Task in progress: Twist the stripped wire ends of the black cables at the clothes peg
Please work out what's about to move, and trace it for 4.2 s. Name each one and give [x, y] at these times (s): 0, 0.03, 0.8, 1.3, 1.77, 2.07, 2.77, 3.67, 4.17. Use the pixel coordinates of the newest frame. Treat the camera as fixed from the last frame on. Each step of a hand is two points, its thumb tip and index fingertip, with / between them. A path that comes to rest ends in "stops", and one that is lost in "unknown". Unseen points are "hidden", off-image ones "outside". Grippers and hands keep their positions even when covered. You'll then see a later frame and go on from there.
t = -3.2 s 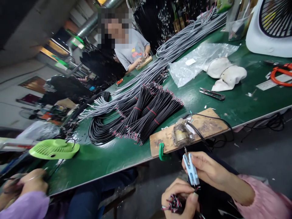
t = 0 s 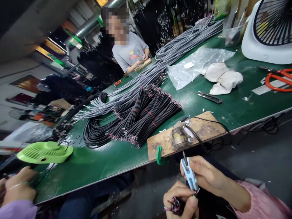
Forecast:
bundle of black cables: [179, 206] [179, 206] [181, 210] [181, 218] [175, 218] [177, 206] hidden outside [188, 216]
left hand: [194, 199]/[195, 196] [194, 199]/[195, 196] [195, 204]/[197, 204] [198, 209]/[198, 207] [193, 207]/[192, 205] [192, 197]/[193, 194] unknown
right hand: [188, 161]/[184, 177] [188, 161]/[185, 177] [195, 184]/[192, 191] [195, 166]/[194, 178] [185, 162]/[187, 174] [188, 161]/[183, 174] [199, 166]/[193, 175] [199, 195]/[203, 205] [197, 202]/[202, 209]

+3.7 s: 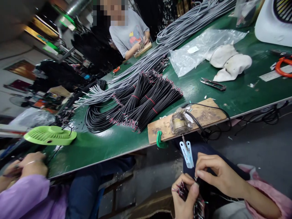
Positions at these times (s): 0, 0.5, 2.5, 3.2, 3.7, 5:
bundle of black cables: [187, 195] [185, 189] [185, 189] [186, 190] [184, 184] [176, 182]
left hand: [195, 184]/[195, 192] [192, 181]/[194, 186] [193, 179]/[193, 186] [193, 181]/[197, 187] unknown
right hand: [196, 173]/[198, 181] [194, 178]/[197, 184] [192, 176]/[193, 176] [199, 182]/[196, 183] [197, 173]/[193, 177] [193, 144]/[185, 156]

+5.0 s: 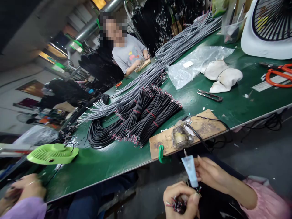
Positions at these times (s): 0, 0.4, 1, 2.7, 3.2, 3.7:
bundle of black cables: [181, 204] [193, 207] [187, 210] hidden [197, 201] [190, 212]
left hand: [196, 194]/[199, 202] [205, 200]/[197, 194] [195, 195]/[199, 201] unknown
right hand: [196, 158]/[189, 173] [196, 206]/[194, 200] [199, 190]/[201, 198] [195, 153]/[189, 171] [194, 189]/[200, 196] [200, 193]/[203, 203]

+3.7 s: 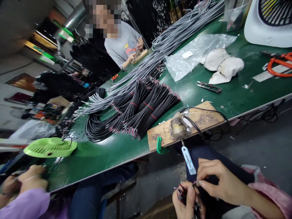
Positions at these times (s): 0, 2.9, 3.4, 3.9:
left hand: [190, 186]/[194, 193] [192, 188]/[194, 192] [188, 178]/[193, 188] [186, 181]/[192, 197]
right hand: [196, 180]/[199, 189] [194, 188]/[193, 186] [189, 172]/[196, 181] [194, 179]/[192, 183]

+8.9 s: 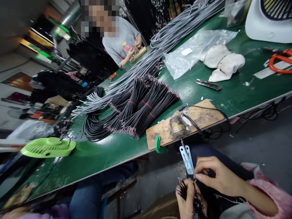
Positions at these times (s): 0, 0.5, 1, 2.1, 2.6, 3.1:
bundle of black cables: [187, 192] [188, 195] [187, 196] [186, 200] [185, 196] [185, 197]
right hand: [195, 175]/[196, 181] [197, 181]/[196, 185] [194, 178]/[201, 187] [199, 183]/[198, 191] [197, 178]/[196, 185] [197, 177]/[195, 184]

